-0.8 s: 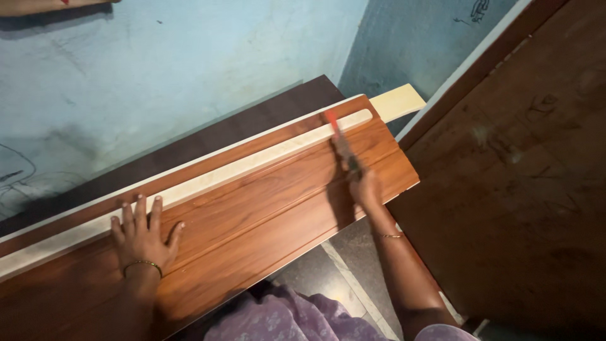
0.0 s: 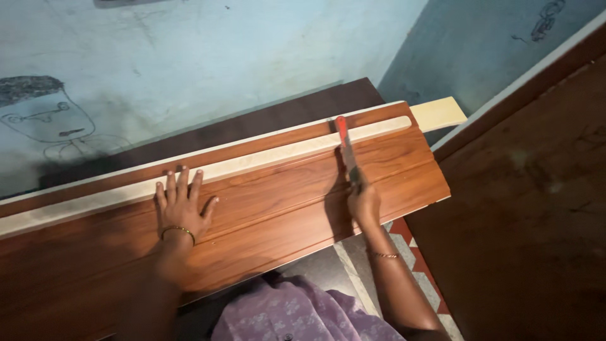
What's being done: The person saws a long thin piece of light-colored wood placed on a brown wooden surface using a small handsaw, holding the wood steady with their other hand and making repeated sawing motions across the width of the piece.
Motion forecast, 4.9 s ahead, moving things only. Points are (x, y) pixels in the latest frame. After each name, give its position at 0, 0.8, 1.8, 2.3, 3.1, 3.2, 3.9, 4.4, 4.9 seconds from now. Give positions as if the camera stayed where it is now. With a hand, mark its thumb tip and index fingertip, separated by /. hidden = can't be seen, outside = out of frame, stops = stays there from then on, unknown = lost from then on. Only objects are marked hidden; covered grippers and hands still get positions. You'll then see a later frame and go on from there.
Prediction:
small handsaw with red tip: (350, 159) (398, 151) (412, 156) (409, 157) (389, 161) (403, 155) (344, 174) (351, 167) (322, 179)
right hand: (356, 182)/(357, 166) (396, 170)/(401, 154) (415, 180)/(417, 166) (413, 181)/(416, 167) (401, 184)/(401, 171) (408, 183)/(409, 169) (359, 203)/(359, 187) (358, 196)/(360, 180) (332, 210)/(333, 189)

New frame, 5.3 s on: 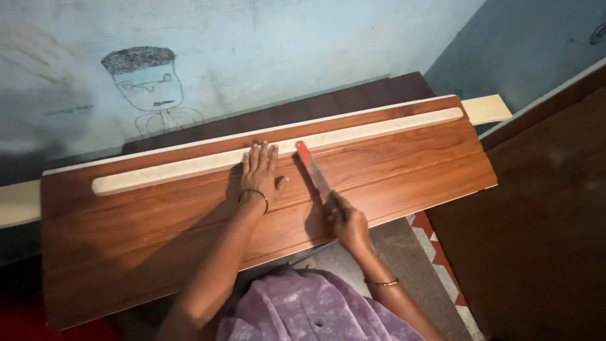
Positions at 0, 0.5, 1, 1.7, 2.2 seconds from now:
small handsaw with red tip: (318, 178) (301, 182) (306, 178) (253, 189) (197, 201)
left hand: (284, 178)/(273, 146) (231, 193)/(209, 162) (227, 198)/(204, 165) (135, 197)/(90, 181) (135, 198)/(92, 181)
right hand: (337, 211)/(334, 193) (316, 209)/(313, 192) (317, 209)/(318, 189) (272, 217)/(268, 197) (227, 225)/(220, 206)

